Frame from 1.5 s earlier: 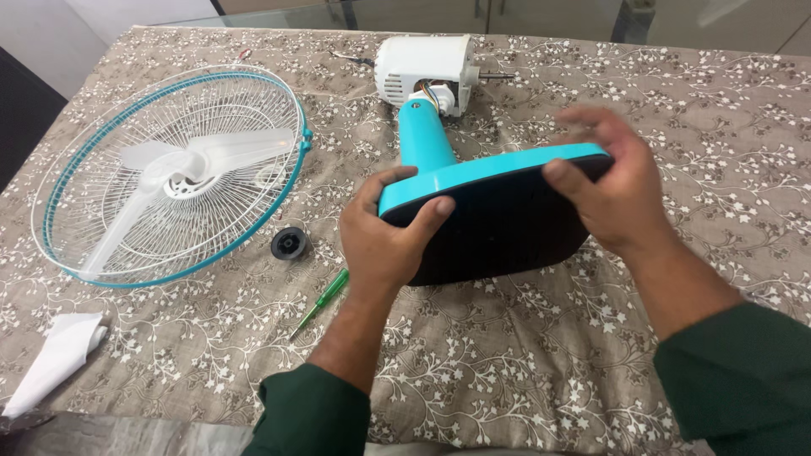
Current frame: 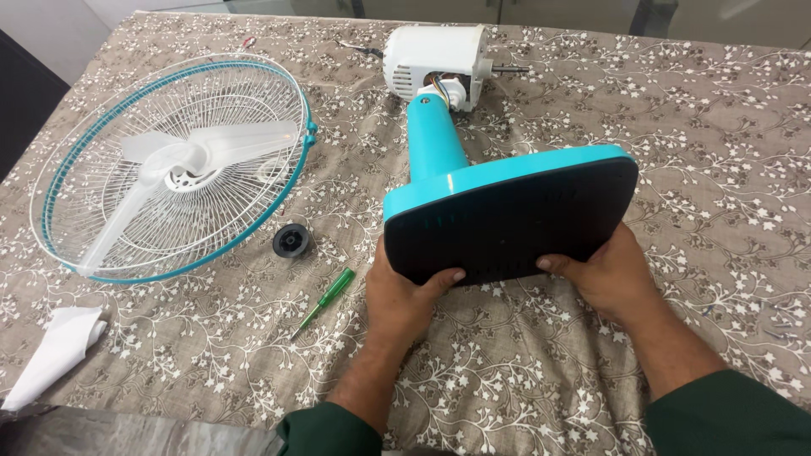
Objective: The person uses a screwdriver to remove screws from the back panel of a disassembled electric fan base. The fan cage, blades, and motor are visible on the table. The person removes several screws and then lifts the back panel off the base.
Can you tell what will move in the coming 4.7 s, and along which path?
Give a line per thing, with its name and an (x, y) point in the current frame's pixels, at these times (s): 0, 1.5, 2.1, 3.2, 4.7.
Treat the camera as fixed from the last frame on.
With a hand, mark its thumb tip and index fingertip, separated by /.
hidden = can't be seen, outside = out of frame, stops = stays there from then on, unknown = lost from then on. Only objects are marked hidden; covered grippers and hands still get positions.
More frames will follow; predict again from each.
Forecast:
turquoise fan base with black panel and white motor: (488, 193) (482, 196) (483, 192) (495, 152) (473, 196)
left hand: (464, 273)/(415, 228) (419, 196)/(404, 183) (427, 209)/(407, 186) (485, 243)/(444, 212) (437, 197)/(396, 177)
right hand: (541, 261)/(553, 216) (577, 157)/(581, 169) (562, 199)/(589, 170) (538, 220)/(539, 198) (543, 190)/(575, 182)

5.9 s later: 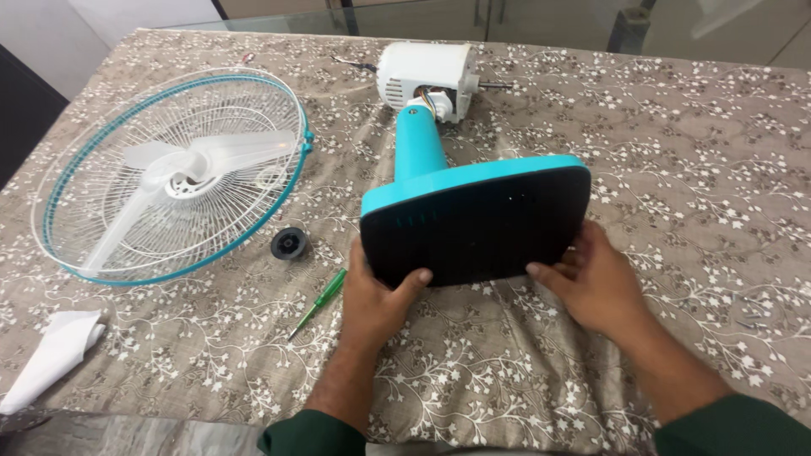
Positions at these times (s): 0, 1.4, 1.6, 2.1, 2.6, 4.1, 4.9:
left hand: (428, 273)/(384, 230) (400, 254)/(373, 228) stops
right hand: (535, 269)/(569, 227) (747, 317)/(750, 316) (744, 319)/(750, 318) (682, 295)/(691, 294) (609, 277)/(611, 266) (754, 303)/(757, 299) (657, 293)/(662, 277)

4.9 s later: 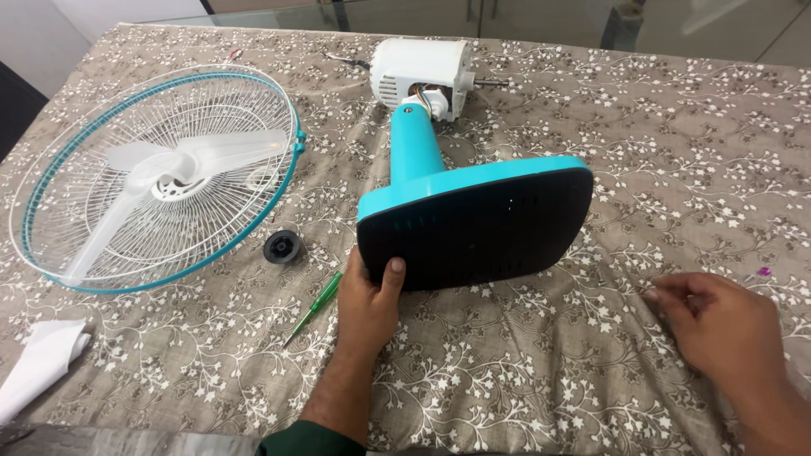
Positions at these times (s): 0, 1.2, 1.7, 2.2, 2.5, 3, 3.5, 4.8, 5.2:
green-handled screwdriver: (313, 309) (313, 309) (313, 309) (313, 309) (313, 309) (313, 309) (315, 304) (617, 232) (607, 227)
left hand: (401, 257)/(389, 241) (502, 219)/(482, 155) (503, 218)/(483, 158) (504, 219)/(483, 158) (505, 222)/(482, 160) (418, 239)/(390, 210) (306, 317)/(298, 314) (572, 193)/(550, 147) (573, 187)/(553, 146)
right hand: (652, 293)/(658, 276) (570, 196)/(574, 189) (567, 194)/(572, 194) (563, 194)/(565, 165) (565, 193)/(566, 165) (553, 259)/(580, 242) (512, 330)/(521, 324) (618, 249)/(617, 219) (617, 241)/(612, 218)

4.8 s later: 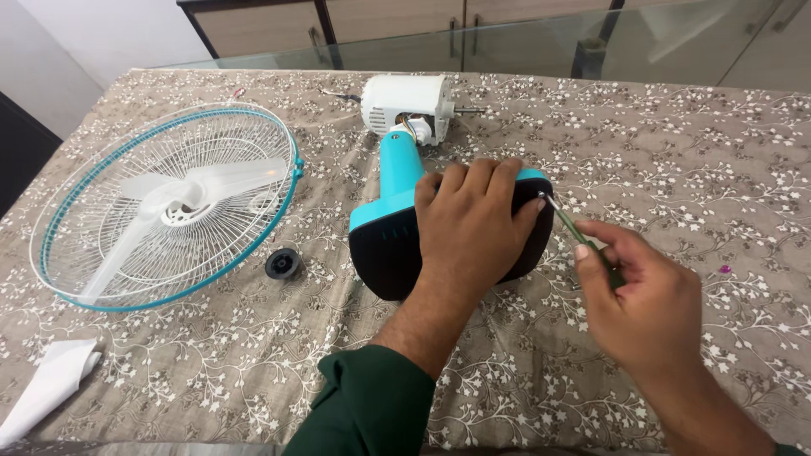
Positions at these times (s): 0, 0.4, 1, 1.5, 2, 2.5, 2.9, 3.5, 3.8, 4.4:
green-handled screwdriver: (578, 236) (568, 231) (565, 221) (578, 242) (573, 221) (583, 222) (577, 221) (573, 233) (573, 230) (566, 219)
right hand: (581, 252)/(579, 225) (580, 245)/(576, 225) (574, 234)/(587, 247) (591, 225)/(585, 240) (583, 232)/(588, 227) (589, 233)/(596, 222) (584, 228)/(592, 216) (575, 224)/(561, 237) (587, 223)/(583, 220) (571, 230)/(572, 227)

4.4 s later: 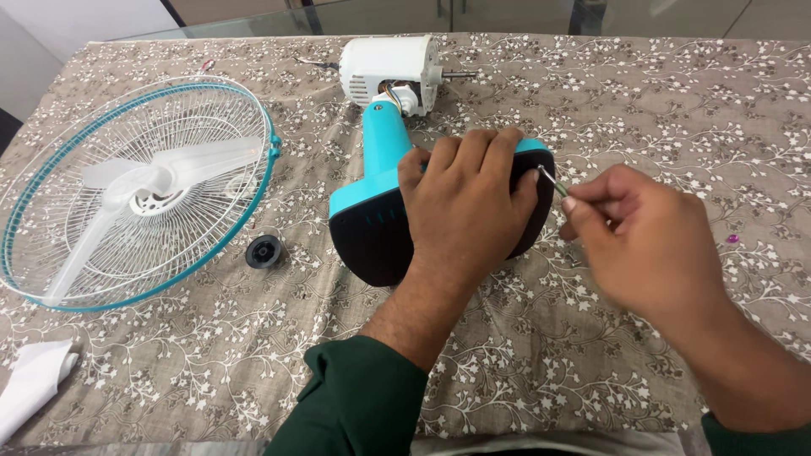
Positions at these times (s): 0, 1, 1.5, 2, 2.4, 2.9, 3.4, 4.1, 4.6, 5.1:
green-handled screwdriver: (566, 195) (592, 212) (570, 195) (568, 214) (598, 204) (571, 198) (565, 212) (569, 204) (554, 198) (560, 199)
right hand: (571, 206)/(572, 202) (585, 218)/(588, 190) (583, 213)/(585, 196) (583, 209)/(561, 214) (593, 220)/(591, 202) (578, 216)/(580, 191) (580, 208)/(555, 216) (573, 218)/(571, 194) (563, 198)/(543, 209) (570, 199)/(561, 208)

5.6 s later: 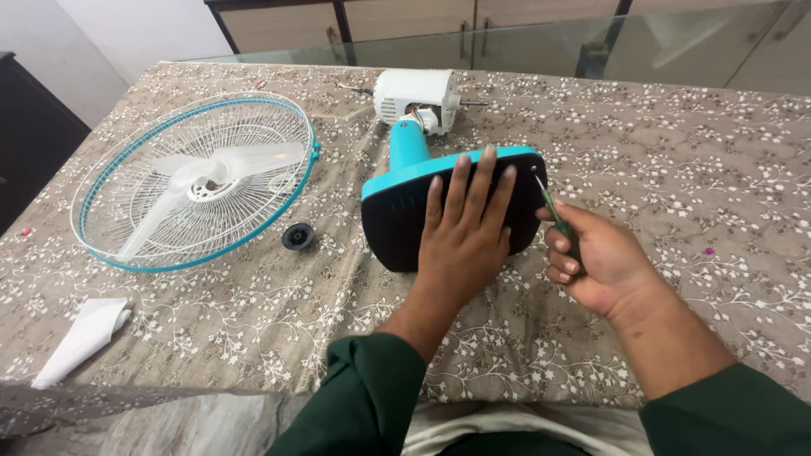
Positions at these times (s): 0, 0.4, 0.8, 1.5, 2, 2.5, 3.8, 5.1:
green-handled screwdriver: (556, 219) (566, 251) (664, 234) (688, 253) (662, 253) (652, 257) (537, 287) (540, 290)
left hand: (503, 222)/(511, 167) (502, 281)/(510, 246) (535, 290)/(533, 288) (551, 267)/(554, 263) (570, 270)/(559, 266) (477, 285)/(473, 277) (398, 276)/(377, 273) (399, 274)/(376, 234)
right hand: (561, 204)/(543, 218) (570, 232)/(557, 243) (634, 234)/(642, 233) (661, 250)/(668, 247) (639, 254)/(643, 252) (622, 261)/(632, 259) (508, 298)/(519, 295) (510, 298)/(520, 296)

